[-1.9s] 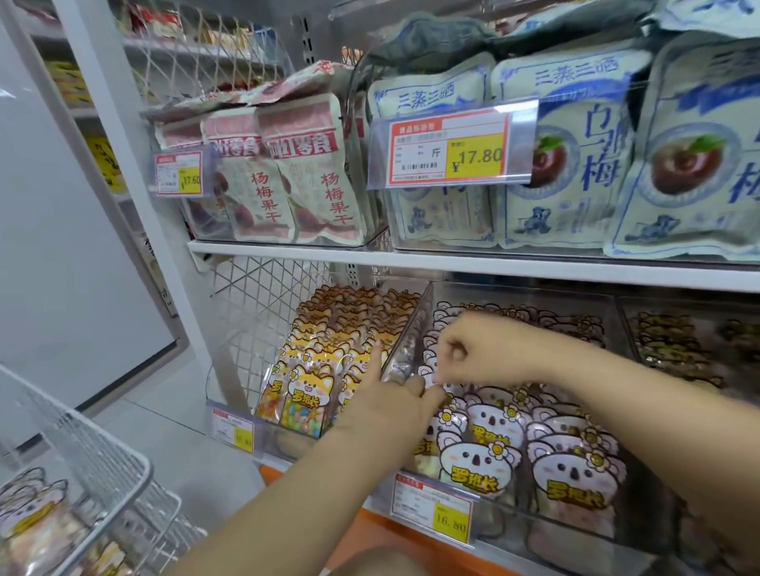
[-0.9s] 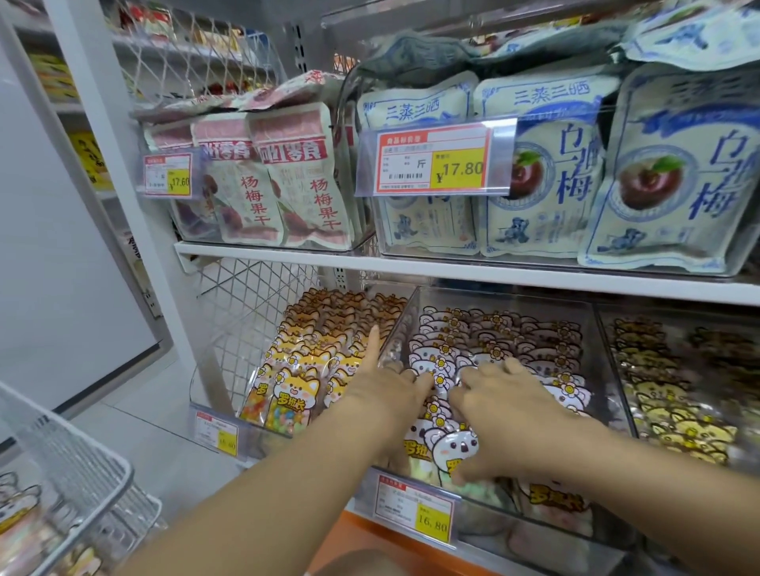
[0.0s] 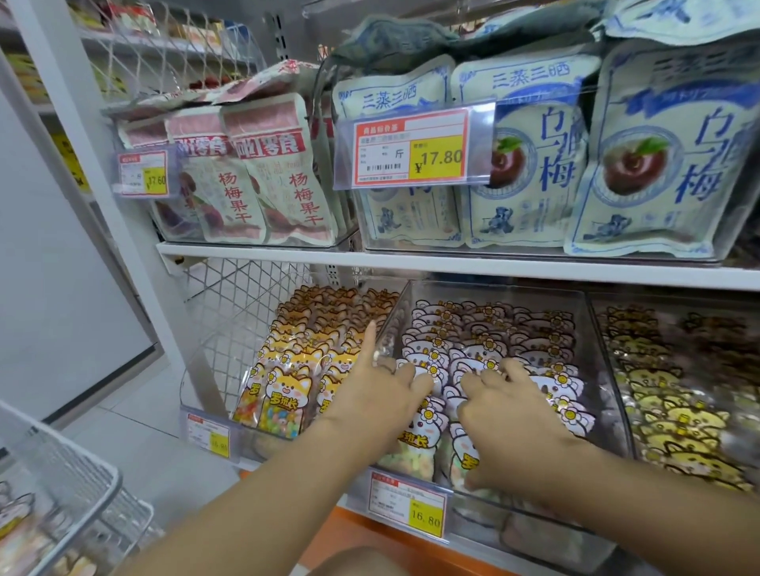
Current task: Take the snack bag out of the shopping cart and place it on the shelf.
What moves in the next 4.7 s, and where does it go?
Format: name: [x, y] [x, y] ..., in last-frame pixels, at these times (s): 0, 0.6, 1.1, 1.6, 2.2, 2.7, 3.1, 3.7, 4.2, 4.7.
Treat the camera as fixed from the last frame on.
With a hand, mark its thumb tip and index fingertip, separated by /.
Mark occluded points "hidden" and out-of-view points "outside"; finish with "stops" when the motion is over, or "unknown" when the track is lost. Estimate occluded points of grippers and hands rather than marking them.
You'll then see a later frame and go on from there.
white koala candy bag: [477, 473] [468, 475] [474, 489] hidden hidden hidden hidden hidden hidden hidden
left hand: [391, 405]/[417, 369] [394, 431]/[433, 354] [395, 425]/[406, 358] outside outside outside outside outside outside outside
right hand: [459, 474]/[471, 418] [495, 469]/[492, 466] [416, 445]/[397, 425] outside outside outside/[105, 572] outside outside outside/[93, 567] [37, 536]/[30, 521]

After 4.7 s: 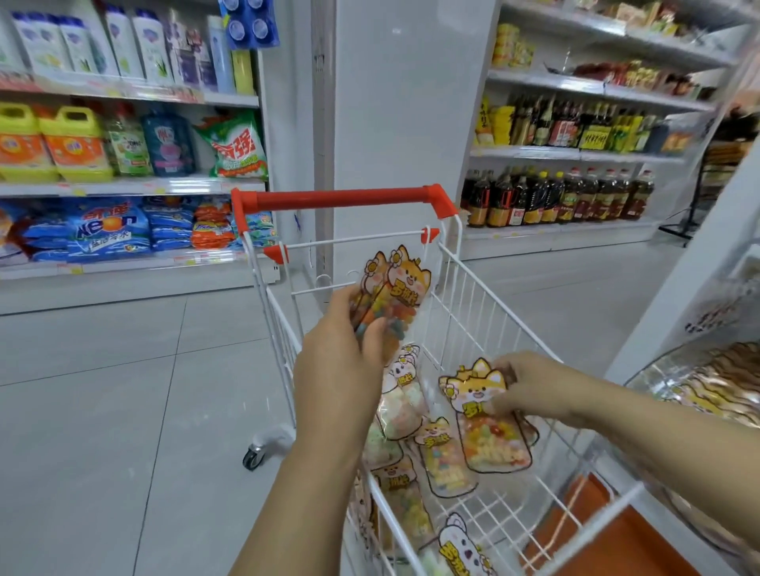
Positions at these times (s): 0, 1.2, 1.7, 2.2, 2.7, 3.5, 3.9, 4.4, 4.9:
orange dog candy bags: [394, 299] outside outside outside outside outside outside hidden hidden
orange dog candy bags: [487, 418] outside outside outside outside outside outside hidden hidden
left hand: [382, 315]/[366, 284] outside outside/[733, 464] outside/[753, 518] outside/[735, 512] outside/[730, 489] outside/[738, 488] [694, 454]/[678, 412] [378, 333]/[382, 314]
right hand: [488, 418]/[488, 404] outside outside outside outside outside outside [702, 446]/[684, 411] [443, 445]/[441, 423]

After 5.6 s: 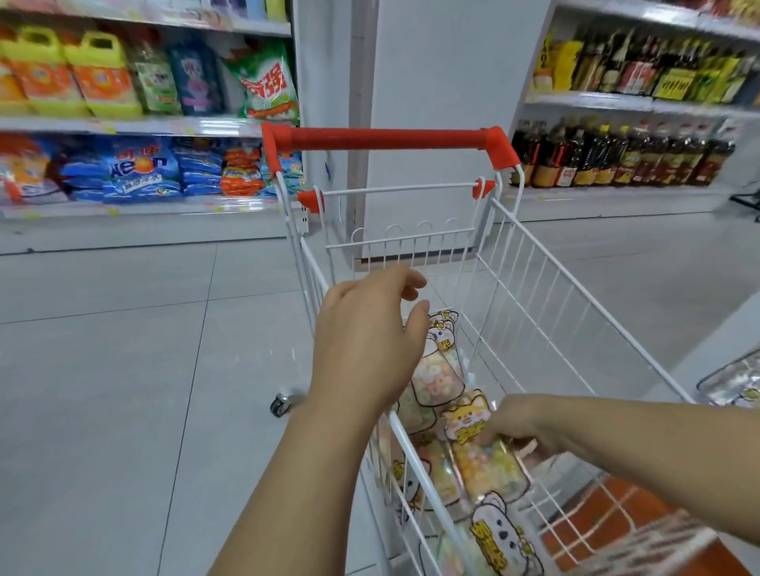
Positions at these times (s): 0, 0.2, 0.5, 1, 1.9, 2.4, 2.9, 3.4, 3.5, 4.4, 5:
orange dog candy bags: [482, 449] [490, 434] [481, 432] [657, 384] outside outside outside outside outside [727, 433] [726, 433]
left hand: [421, 296]/[422, 277] [428, 298]/[427, 276] [426, 296]/[424, 271] [598, 362]/[595, 342] outside outside [742, 423]/[749, 377] [733, 440]/outside [736, 442]/outside [703, 440]/outside [709, 455]/outside
right hand: [473, 450]/[485, 444] [490, 437]/[498, 434] [473, 436]/[483, 430] [647, 390]/[619, 353] outside outside outside outside outside outside outside

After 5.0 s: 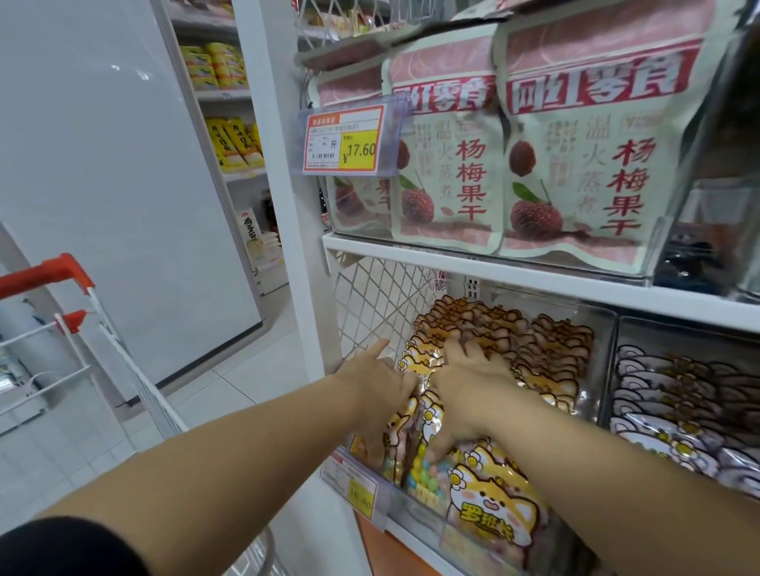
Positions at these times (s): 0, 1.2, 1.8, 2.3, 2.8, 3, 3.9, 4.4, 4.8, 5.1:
orange dog candy bags: [394, 430] [372, 455] hidden hidden hidden hidden hidden hidden hidden hidden
orange dog candy bags: hidden hidden outside outside outside outside outside outside outside [132, 495]
left hand: [385, 462]/[407, 378] [355, 466]/[359, 378] outside outside outside outside outside outside outside outside/[42, 500]
right hand: [429, 468]/[443, 396] [361, 424]/[377, 414] outside outside [188, 547]/[196, 554] outside/[190, 569] outside/[185, 558] outside outside/[32, 557] [127, 550]/[113, 464]

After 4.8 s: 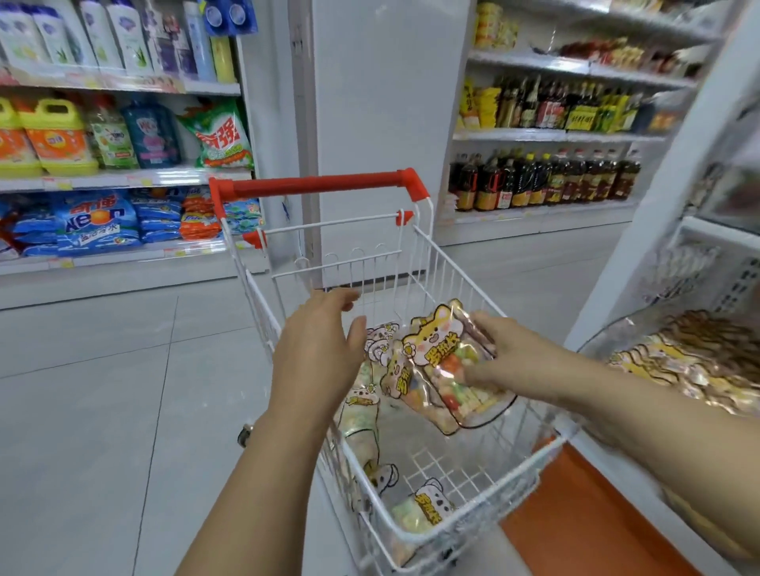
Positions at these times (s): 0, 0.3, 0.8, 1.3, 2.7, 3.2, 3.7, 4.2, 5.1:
orange dog candy bags: [451, 368] [538, 334] [590, 333] [599, 355] [657, 420] [651, 423] [644, 434] [659, 431] hidden
left hand: [361, 314]/[356, 287] [463, 314]/[440, 315] [518, 315]/[537, 305] [602, 352]/[582, 333] [647, 416]/[627, 380] [628, 422]/[653, 371] [594, 396]/[592, 381] [604, 391]/[617, 359] [561, 373]/[575, 331]
right hand: [456, 378]/[445, 341] [537, 360]/[550, 309] [594, 342]/[598, 308] [619, 342]/[591, 312] [664, 432]/[694, 423] [682, 421]/[666, 392] [677, 433]/[669, 384] [671, 400]/[663, 379] [609, 375]/[602, 360]

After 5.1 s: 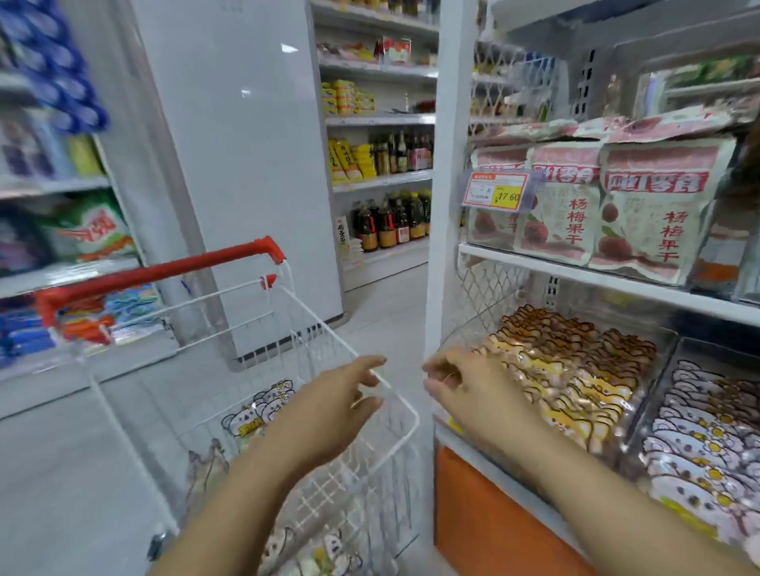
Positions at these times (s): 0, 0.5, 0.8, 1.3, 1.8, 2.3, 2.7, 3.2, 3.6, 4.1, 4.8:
white koala candy bags: hidden [245, 539] [263, 544] [260, 490] [253, 489] [244, 384] [277, 385] [280, 369] [298, 406] [259, 402] [159, 352]
left hand: [381, 398]/[390, 357] [183, 402]/[187, 382] [163, 392]/[172, 375] [155, 395]/[165, 380] [160, 395]/[169, 379] [174, 368]/[167, 343] [281, 378]/[270, 350] [280, 379]/[267, 348] [279, 409]/[292, 381] [290, 406]/[276, 359] [170, 351]/[138, 341]
right hand: [426, 387]/[421, 374] [263, 485]/[266, 470] [247, 551]/[274, 486] [260, 501]/[273, 481] [251, 499]/[262, 476] [265, 396]/[257, 388] [285, 394]/[291, 383] [313, 340]/[323, 342] [305, 370]/[312, 368] [245, 354]/[261, 320] [275, 449]/[294, 383]

